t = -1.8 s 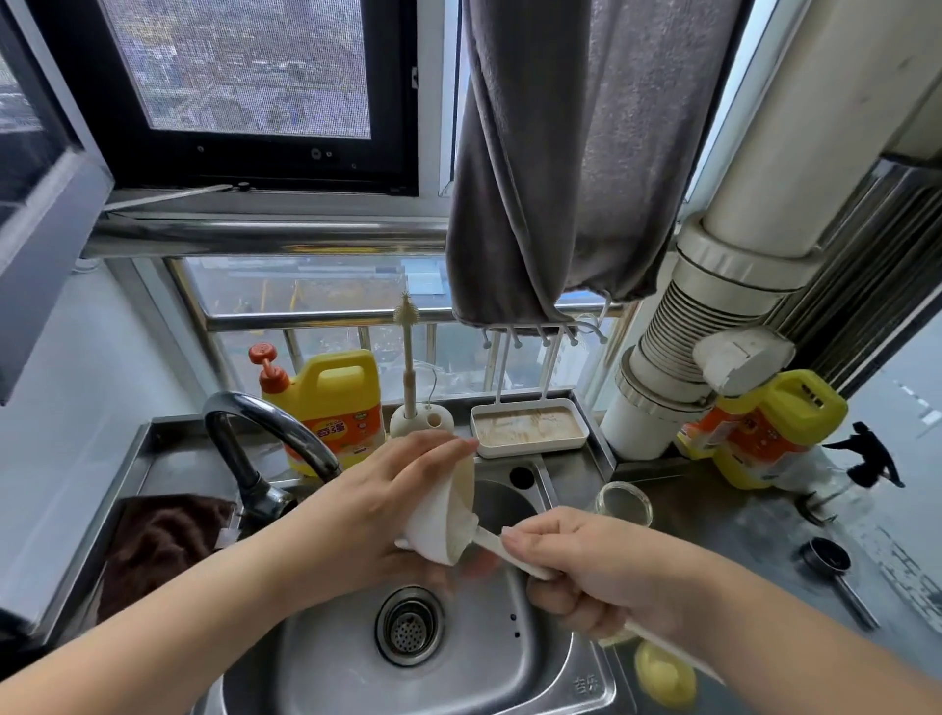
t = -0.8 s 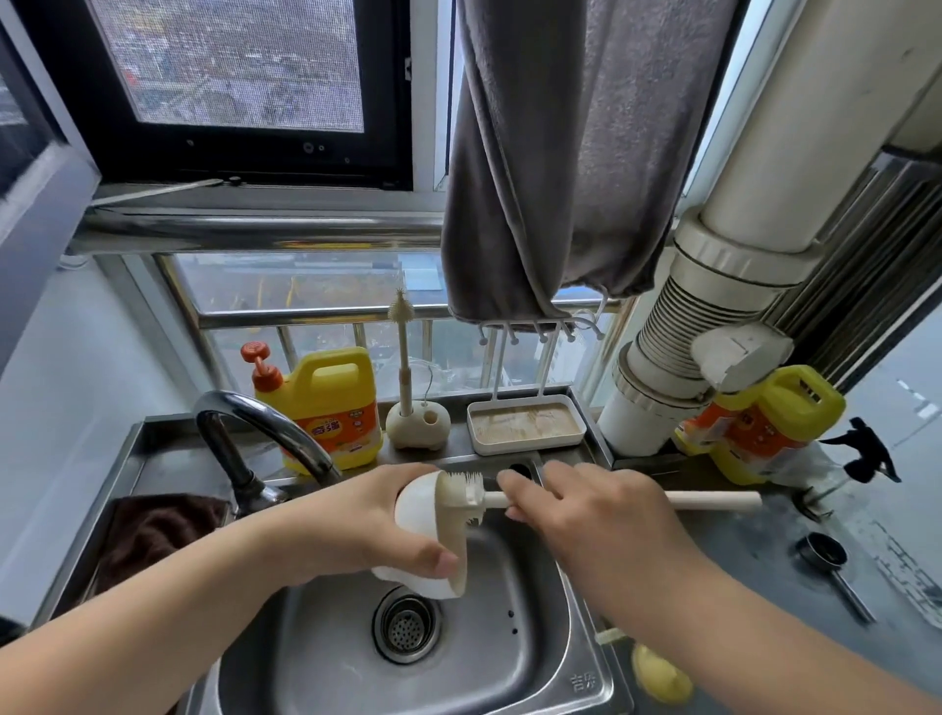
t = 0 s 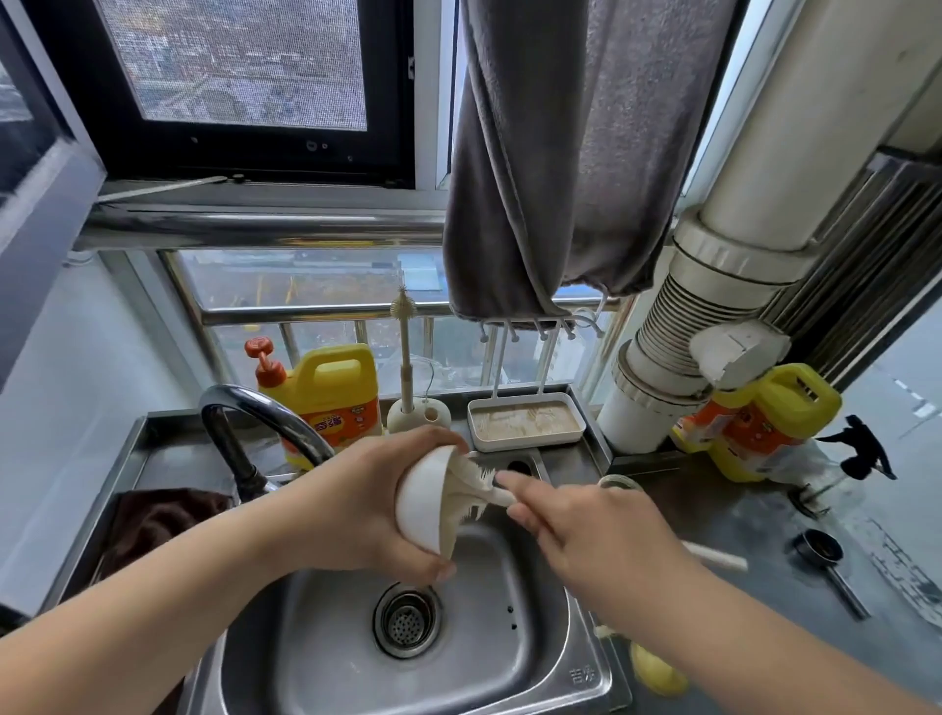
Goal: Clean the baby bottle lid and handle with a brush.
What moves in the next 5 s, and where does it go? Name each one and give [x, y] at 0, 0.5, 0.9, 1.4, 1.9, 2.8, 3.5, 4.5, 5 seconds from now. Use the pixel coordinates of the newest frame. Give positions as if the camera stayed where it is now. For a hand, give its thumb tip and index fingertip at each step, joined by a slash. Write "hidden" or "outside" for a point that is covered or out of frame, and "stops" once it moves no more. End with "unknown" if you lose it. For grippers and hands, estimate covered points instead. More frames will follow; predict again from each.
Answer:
white baby bottle lid: [430, 501] [438, 511] [443, 508] [443, 538] [436, 535] [455, 515] [457, 494] [442, 499] [442, 487]
white long-handled bottle brush: [500, 497] [500, 555] [513, 562] [503, 519] [491, 589] [503, 551] [501, 542] [501, 483] [492, 535]
left hand: [457, 568]/[477, 451] [463, 552]/[481, 440] [478, 557]/[473, 445] [468, 598]/[480, 522] [450, 613]/[476, 455] [472, 559]/[482, 444] [489, 558]/[490, 474] [466, 562]/[481, 451] [465, 555]/[482, 422]
right hand: [510, 496]/[489, 478] [493, 528]/[465, 582] [511, 543]/[481, 597] [526, 529]/[521, 522] [484, 567]/[475, 633] [495, 527]/[484, 598] [496, 534]/[491, 582] [513, 484]/[520, 497] [490, 517]/[502, 565]

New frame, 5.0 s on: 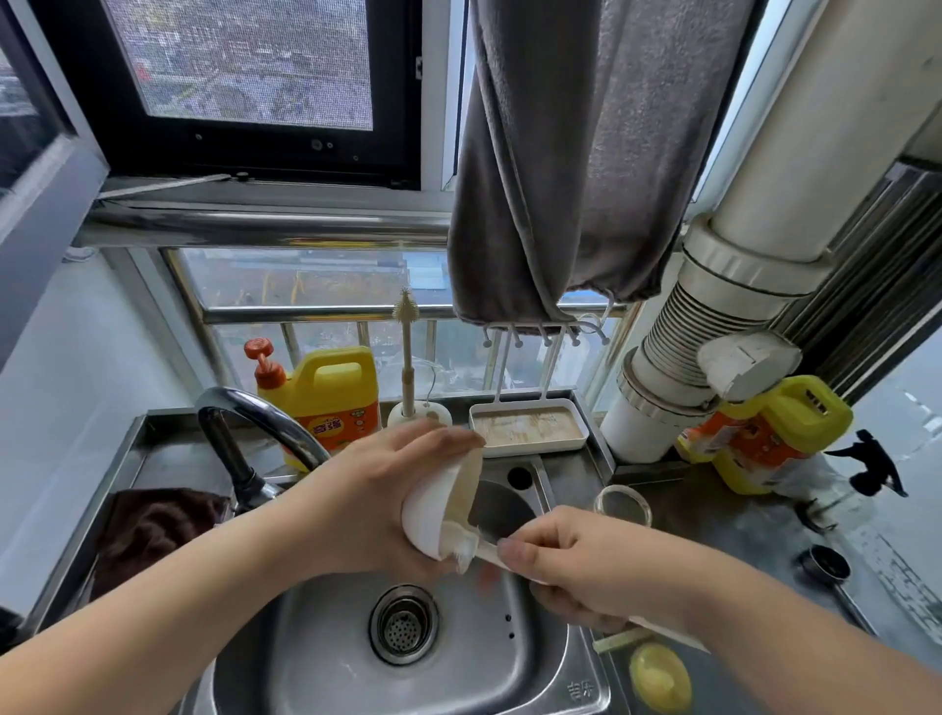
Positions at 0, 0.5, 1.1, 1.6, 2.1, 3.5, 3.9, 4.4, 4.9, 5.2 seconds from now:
white baby bottle lid: [440, 501] [433, 499] [442, 483] [444, 513] [464, 550] [576, 471] stops
white long-handled bottle brush: [490, 553] [483, 513] [481, 530] [481, 539] [562, 553] [720, 555] [729, 608] [657, 581] [426, 521] [419, 517]
yellow and white bottle handle ring: hidden hidden hidden hidden hidden [658, 562] [648, 577] [568, 549] [356, 498] [360, 485]
left hand: [462, 572]/[483, 434] [450, 572]/[475, 443] [475, 534]/[468, 430] [462, 566]/[469, 465] [493, 595]/[469, 505] [588, 537]/[586, 523] [625, 589]/[601, 579] [554, 595]/[528, 584] [402, 549]/[400, 507] [393, 529]/[388, 492]
right hand: [488, 533]/[500, 586] [492, 513]/[495, 531] [480, 521]/[469, 567] [499, 539]/[482, 540] [575, 557]/[567, 547] [728, 579]/[722, 564] [741, 644]/[731, 621] [672, 646]/[665, 584] [448, 544]/[424, 533] [444, 546]/[415, 529]

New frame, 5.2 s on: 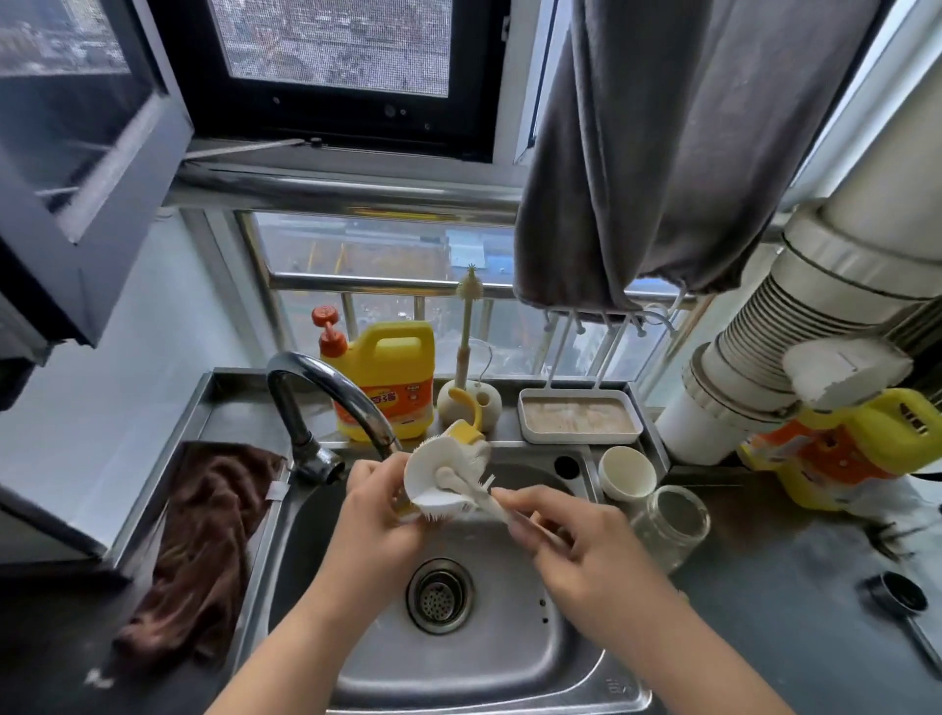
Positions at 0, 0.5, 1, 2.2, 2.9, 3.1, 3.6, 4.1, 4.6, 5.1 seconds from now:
white long-handled bottle brush: [486, 500] [562, 458] [567, 462] [584, 454] [571, 464] [575, 439] [587, 432] [584, 474] [571, 473] [593, 462]
yellow and white bottle handle ring: [442, 464] [482, 449] [483, 446] [503, 468] [496, 431] [509, 444] [523, 428] [518, 443] [508, 437] [547, 410]
left hand: [460, 509]/[455, 471] [490, 488]/[472, 473] [489, 492]/[470, 473] [477, 474]/[473, 425] [505, 470]/[488, 444] [526, 476]/[511, 453] [514, 467]/[495, 464] [516, 464]/[534, 437] [529, 440]/[510, 412] [518, 437]/[513, 399]
right hand: [510, 531]/[481, 511] [575, 480]/[546, 446] [581, 486]/[552, 454] [600, 474]/[570, 444] [592, 490]/[557, 455] [589, 472]/[562, 430] [599, 469]/[573, 437] [595, 498]/[574, 478] [590, 499]/[564, 465] [603, 484]/[573, 458]

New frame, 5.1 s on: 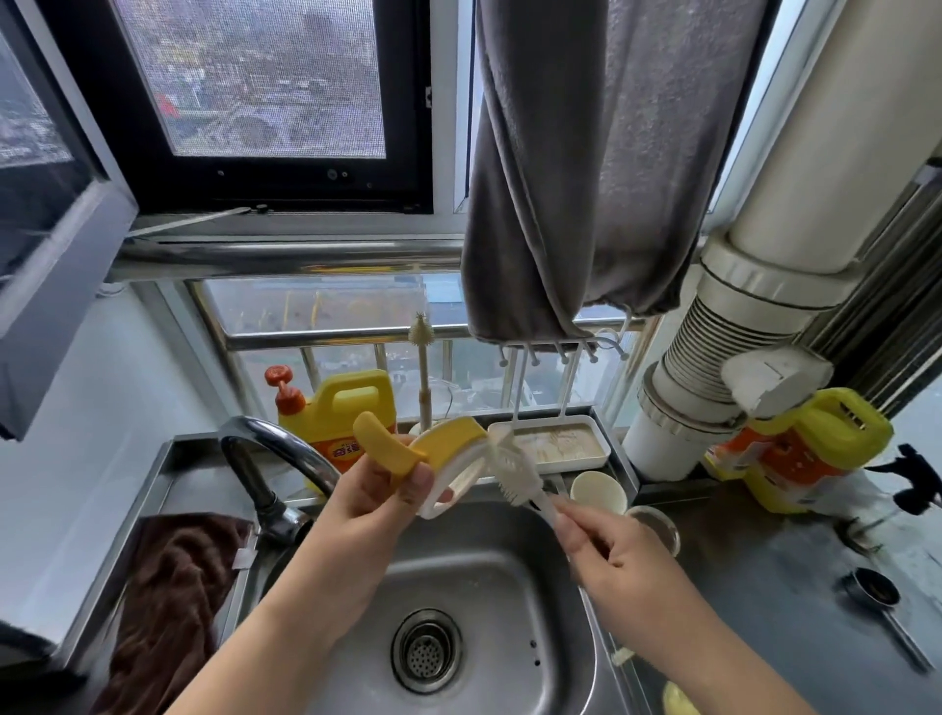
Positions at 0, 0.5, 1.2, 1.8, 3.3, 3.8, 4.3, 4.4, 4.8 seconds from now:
white long-handled bottle brush: [537, 497] [540, 477] [521, 497] [564, 498] [518, 523] [520, 461] [502, 529] [513, 483] [509, 481]
yellow and white bottle handle ring: [447, 463] [465, 474] [442, 463] [438, 438] [435, 465] [465, 488] [445, 461] [451, 484] [444, 475]
left hand: [441, 487]/[448, 445] [456, 505]/[468, 456] [478, 487]/[491, 467] [382, 414]/[420, 431] [452, 494]/[463, 450] [464, 505]/[480, 487] [453, 495]/[470, 476] [462, 496]/[473, 475] [446, 473]/[458, 454]
right hand: [548, 518]/[517, 495] [556, 498]/[530, 475] [537, 520]/[503, 490] [579, 528]/[556, 507] [531, 550]/[507, 512] [534, 484]/[514, 446] [520, 558]/[493, 489] [524, 499]/[502, 459] [522, 511]/[500, 464]

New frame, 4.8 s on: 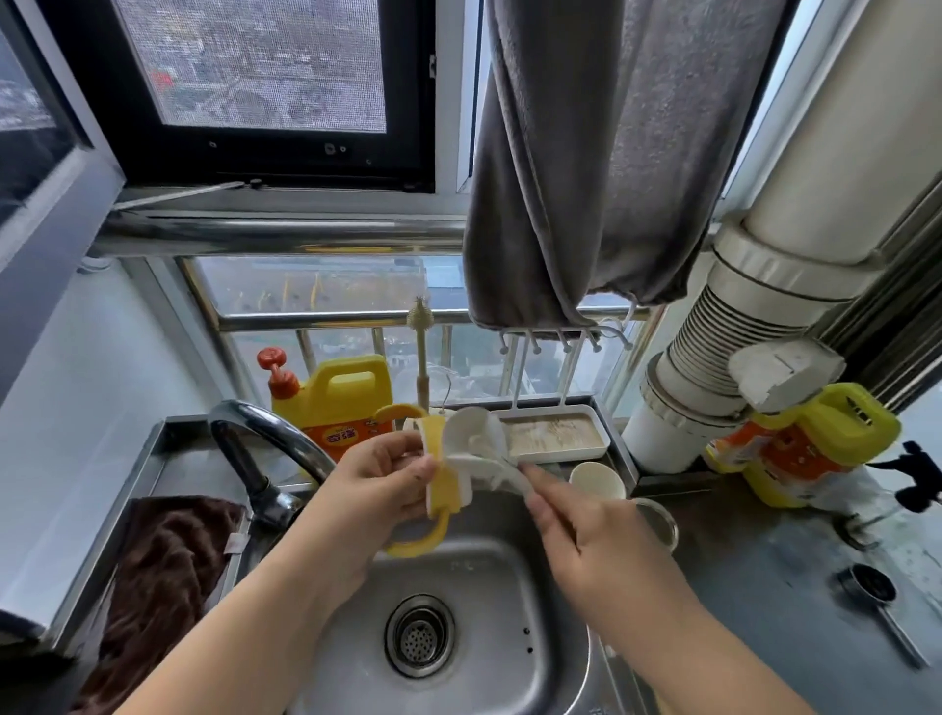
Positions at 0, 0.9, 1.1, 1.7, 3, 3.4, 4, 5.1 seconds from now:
white long-handled bottle brush: [509, 473] [532, 518] [511, 531] [549, 491] [529, 504] [500, 554] [514, 553] [516, 553]
yellow and white bottle handle ring: [442, 466] [434, 446] [438, 472] [436, 503] [471, 478] [467, 475] [491, 484] [505, 487]
left hand: [444, 464]/[457, 444] [410, 452]/[425, 433] [413, 449]/[435, 453] [426, 453]/[442, 467] [460, 458]/[460, 485] [444, 454]/[449, 478] [509, 455]/[474, 470] [462, 454]/[465, 458]
right hand: [523, 505]/[501, 456] [538, 539]/[517, 503] [531, 544]/[504, 508] [580, 518]/[555, 479] [555, 577]/[540, 518] [510, 561]/[468, 575] [524, 553]/[490, 565] [524, 561]/[491, 557]

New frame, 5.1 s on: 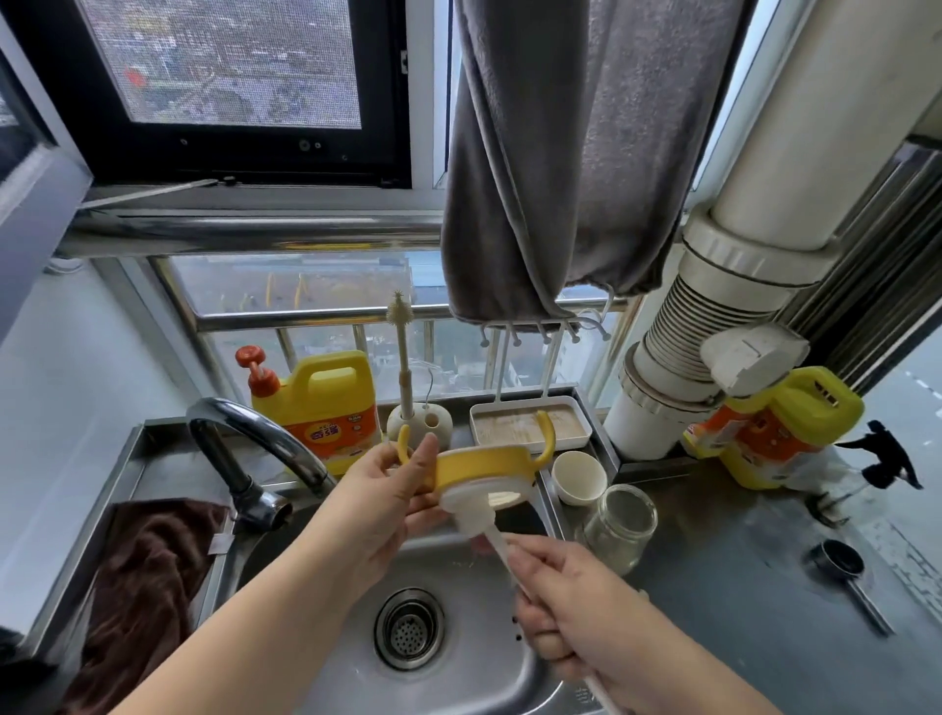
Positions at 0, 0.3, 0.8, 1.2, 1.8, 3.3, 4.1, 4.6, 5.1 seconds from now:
white long-handled bottle brush: [495, 538] [520, 566] [555, 473] [535, 463] [537, 494] [482, 570] [481, 492] [472, 474] [471, 480]
yellow and white bottle handle ring: [483, 475] [464, 497] [443, 520] [460, 524] [426, 520] [428, 505] [418, 478] [428, 471] [428, 490]
left hand: [439, 443]/[443, 448] [423, 443]/[416, 448] [400, 455]/[406, 478] [423, 512]/[427, 495] [407, 480]/[400, 485] [453, 511]/[419, 495] [458, 519]/[431, 423] [451, 500]/[427, 411] [452, 493]/[427, 427]
right hand: [502, 545]/[470, 543] [527, 573]/[504, 549] [527, 506]/[538, 488] [530, 500]/[532, 520] [559, 517]/[532, 476] [502, 582]/[469, 557] [520, 538]/[472, 474] [533, 512]/[489, 475] [527, 490]/[475, 466]

